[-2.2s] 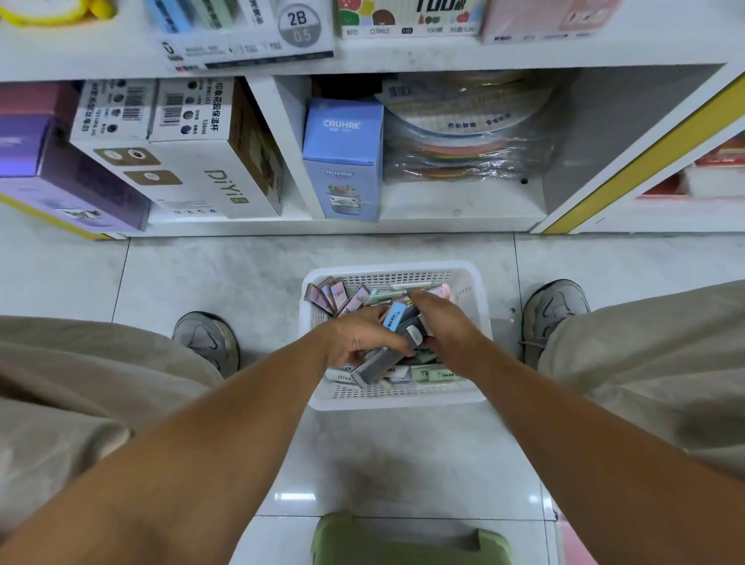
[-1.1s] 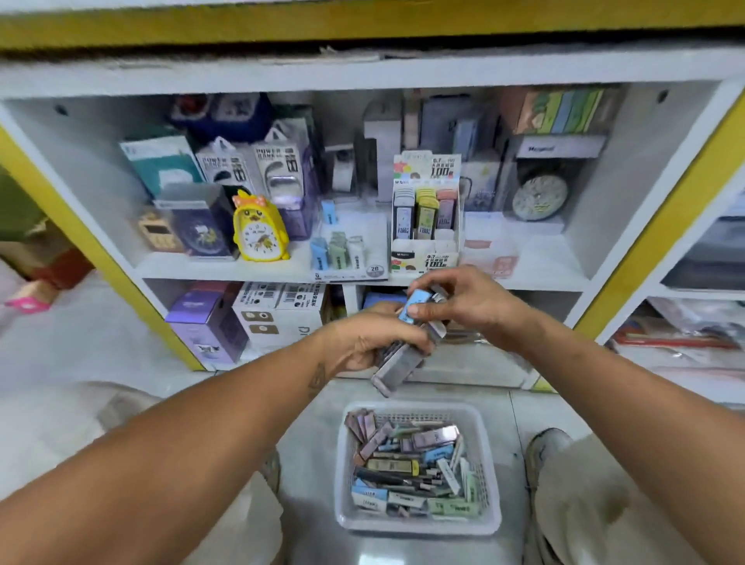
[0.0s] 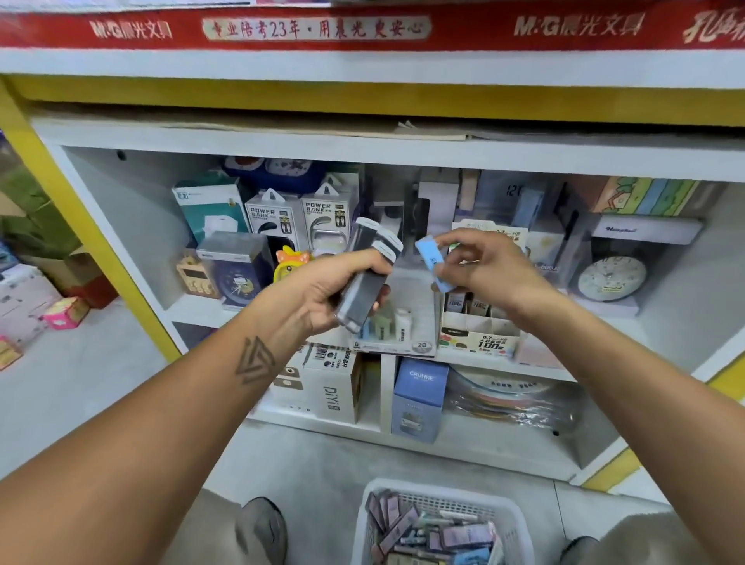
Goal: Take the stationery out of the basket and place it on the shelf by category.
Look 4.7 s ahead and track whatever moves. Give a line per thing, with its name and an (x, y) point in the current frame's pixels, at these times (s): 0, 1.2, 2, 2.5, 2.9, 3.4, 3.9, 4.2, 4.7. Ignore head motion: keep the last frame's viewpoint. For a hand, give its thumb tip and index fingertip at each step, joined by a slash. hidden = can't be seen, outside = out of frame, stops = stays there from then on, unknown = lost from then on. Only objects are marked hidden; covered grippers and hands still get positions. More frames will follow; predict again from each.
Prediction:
bunch of pencil lead cases: (365, 280) (315, 279) (348, 281) (439, 280) (445, 262) (405, 246) (419, 257) (430, 262) (406, 258)
small blue lead case: (434, 263) (365, 290) hidden hidden hidden hidden hidden hidden hidden
white-capped dark lead case: hidden hidden hidden hidden hidden hidden hidden (442, 273) (462, 280)
left hand: (390, 276)/(387, 276) (339, 275)/(334, 276) (373, 278)/(369, 276) (481, 270)/(467, 267) (470, 241)/(464, 250) (430, 233)/(424, 249) (442, 243)/(438, 256) (457, 241)/(455, 262) (431, 244)/(423, 254)
right hand: (437, 273)/(431, 249) (370, 291)/(369, 283) (386, 240)/(384, 259) (458, 251)/(462, 267) (486, 253)/(486, 254) (486, 276)/(488, 268) (472, 260)/(473, 264) (453, 246)/(461, 249) (486, 260)/(484, 256)

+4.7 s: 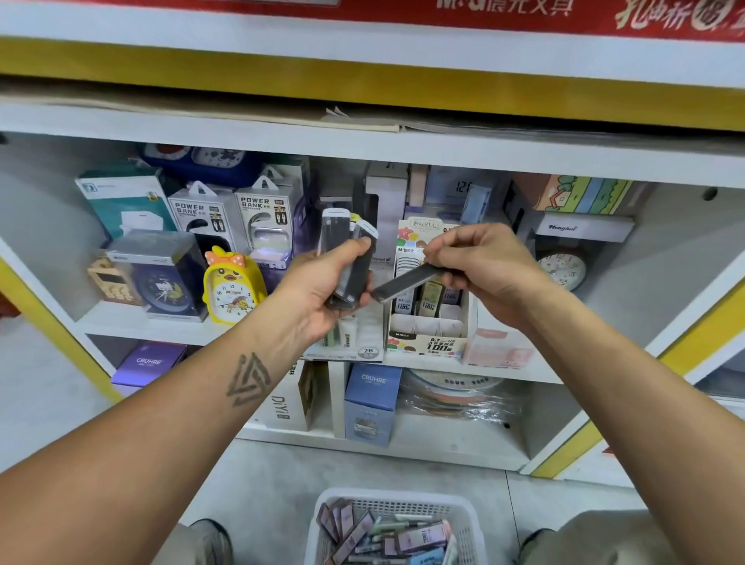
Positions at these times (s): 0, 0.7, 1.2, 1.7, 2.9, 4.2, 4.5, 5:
bunch of pencil lead cases: (347, 259) (357, 260) (377, 270) (359, 264) (373, 284) (359, 269) (372, 277) (356, 260)
white-capped dark lead case: hidden hidden (389, 279) (436, 286) (404, 312) hidden hidden hidden
white-capped dark lead case: hidden hidden hidden hidden (379, 281) (403, 312) stops
small pink lead case: hidden hidden hidden hidden (363, 255) (339, 246) (354, 253) (331, 245)
left hand: (372, 244)/(365, 254) (383, 244)/(379, 259) (402, 239)/(403, 268) (382, 232)/(379, 259) (409, 267)/(399, 273) (380, 245)/(379, 264) (401, 257)/(392, 269) (357, 240)/(356, 256)
right hand: (430, 260)/(428, 256) (417, 273)/(420, 257) (405, 238)/(412, 248) (449, 254)/(454, 251) (394, 233)/(411, 246) (412, 278)/(410, 269) (395, 244)/(403, 258) (436, 259)/(424, 255)

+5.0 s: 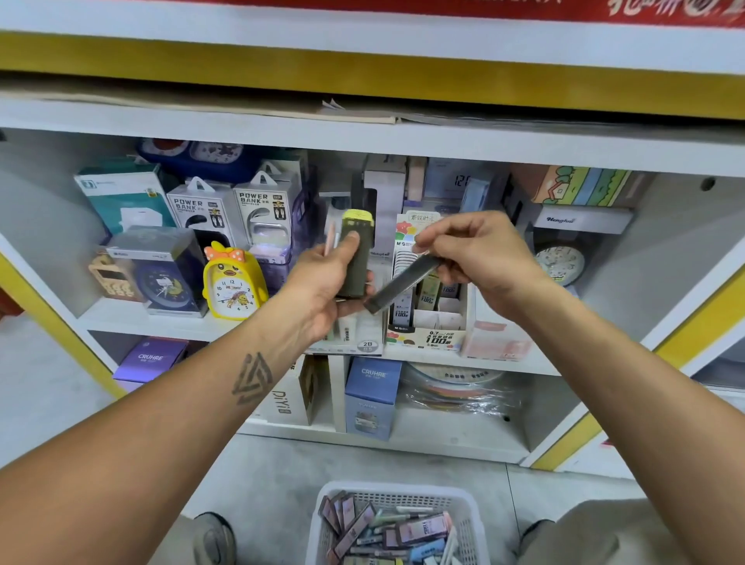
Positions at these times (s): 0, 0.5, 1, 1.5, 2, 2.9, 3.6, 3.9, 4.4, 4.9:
bunch of pencil lead cases: (354, 254) (358, 251) (370, 262) (400, 272) (373, 260) (391, 271) (370, 262) (378, 264) (393, 272) (374, 266)
white-capped dark lead case: (402, 282) (400, 292) (399, 305) stops
yellow-capped lead case: hidden hidden hidden (414, 275) (442, 276) (427, 290) hidden hidden hidden hidden
small pink lead case: (329, 239) (335, 233) (346, 242) (378, 249) (353, 237) (370, 250) (348, 237) (355, 240) (372, 248) (356, 239)
left hand: (355, 234)/(355, 249) (365, 231)/(366, 247) (380, 244)/(380, 257) (407, 245)/(409, 267) (376, 236)/(379, 252) (400, 248)/(398, 263) (372, 238)/(375, 251) (378, 241)/(383, 255) (398, 252)/(398, 265) (376, 244)/(377, 255)
right hand: (433, 252)/(422, 248) (406, 278)/(413, 273) (404, 271)/(412, 268) (425, 249)/(429, 238) (461, 259)/(457, 255) (424, 240)/(432, 246) (449, 259)/(458, 257) (456, 254)/(447, 254) (439, 249)/(428, 256) (457, 241)/(449, 238)

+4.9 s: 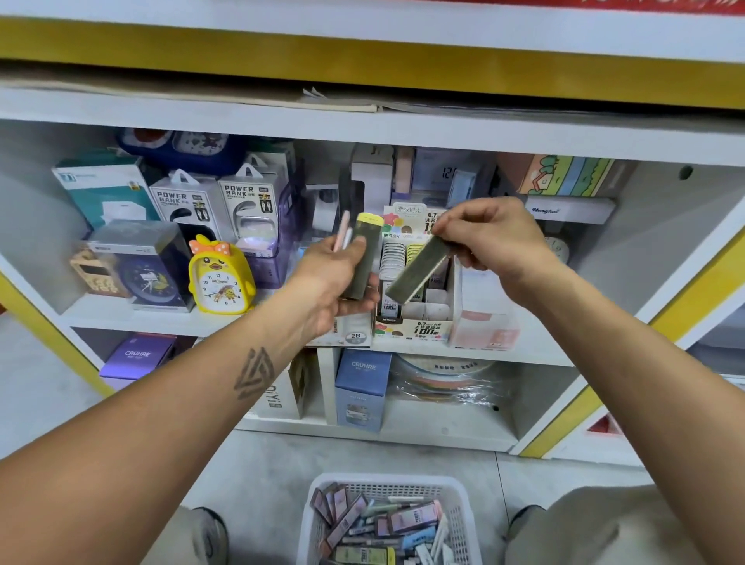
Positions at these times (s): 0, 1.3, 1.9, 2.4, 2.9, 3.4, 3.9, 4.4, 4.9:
bunch of pencil lead cases: (361, 257) (370, 261) (388, 277) (365, 259) (372, 264) hidden hidden hidden hidden
yellow-capped lead case: hidden hidden (401, 279) (435, 291) (417, 296) (417, 295) (417, 295) hidden hidden
yellow-capped lead case: hidden hidden hidden hidden hidden (392, 281) (437, 291) (421, 287) (416, 297)
small pink lead case: (342, 231) (351, 234) (376, 245) (346, 231) (353, 236) (371, 243) (349, 231) (378, 247) (373, 253)
small white lead case: (347, 239) (357, 242) (354, 241) (352, 240) (359, 244) (357, 243) (355, 242) (383, 257) (377, 263)
left hand: (362, 235)/(364, 246) (373, 240)/(375, 251) (395, 253)/(399, 263) (367, 242)/(371, 248) (374, 248)/(380, 252) (395, 256)/(403, 268) (368, 250)/(374, 258) (397, 271)/(401, 278) (389, 285)/(396, 285)
right hand: (442, 231)/(434, 229) (428, 264)/(430, 262) (417, 246)/(412, 234) (425, 265)/(440, 262) (422, 281)/(427, 275) (418, 261)/(401, 239) (438, 258)/(442, 244) (431, 261)/(429, 251) (426, 266)/(420, 266)

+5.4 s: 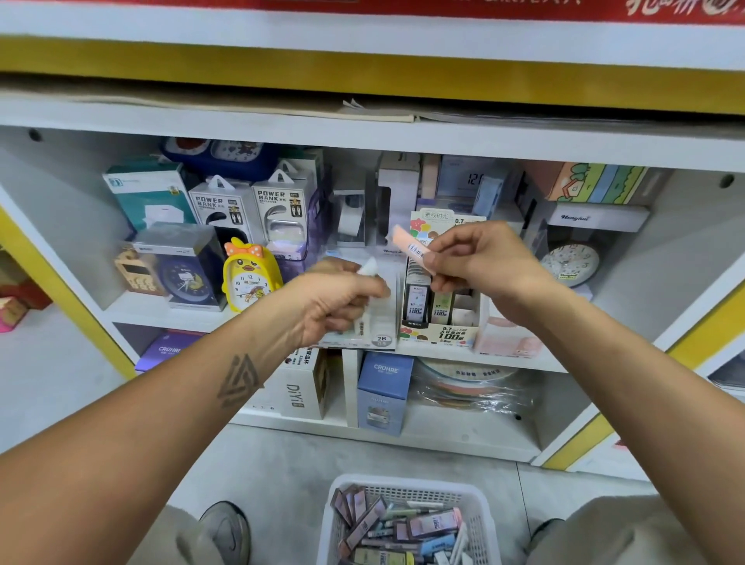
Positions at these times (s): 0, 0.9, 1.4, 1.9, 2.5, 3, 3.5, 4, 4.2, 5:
small pink lead case: (413, 248) (386, 297) (383, 314) (379, 325) stops
small white lead case: (367, 269) (340, 256) (359, 309) (360, 310) (374, 276) (372, 274) (385, 280) (392, 291) (387, 291) (371, 311)
left hand: (387, 293)/(375, 282) (346, 264)/(344, 285) (349, 314)/(349, 317) (351, 312)/(347, 318) (342, 281)/(343, 277) (357, 267)/(359, 277) (334, 295)/(348, 283) (331, 318)/(364, 296) (330, 317)/(362, 294) (312, 320)/(348, 300)
right hand: (426, 262)/(428, 258) (392, 281)/(375, 278) (388, 305)/(379, 301) (385, 308)/(372, 308) (392, 279)/(395, 283) (358, 293)/(356, 265) (396, 270)/(380, 261) (397, 280)/(391, 277) (394, 276)/(398, 284) (368, 288)/(367, 290)

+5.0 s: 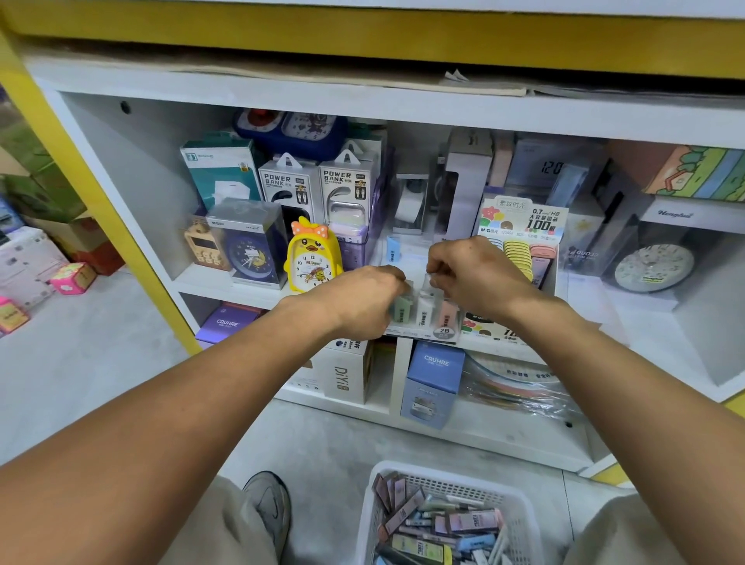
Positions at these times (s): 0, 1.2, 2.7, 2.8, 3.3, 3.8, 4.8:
small white lead case: (427, 301) (412, 289) hidden hidden hidden hidden hidden
bunch of assorted lead cases: hidden hidden (436, 563) (435, 559) outside outside (422, 549)
small blue lead case: (476, 542) (476, 542) (477, 514) (485, 518) (481, 514) (466, 504) (460, 498)
left hand: (377, 305)/(412, 287) (402, 555)/(407, 542) outside outside outside outside outside/(438, 556)
right hand: (435, 277)/(434, 279) outside/(495, 558) (482, 532)/(479, 522) (484, 529)/(485, 522) (469, 524)/(463, 524) (454, 517)/(449, 512) (450, 514)/(449, 518)

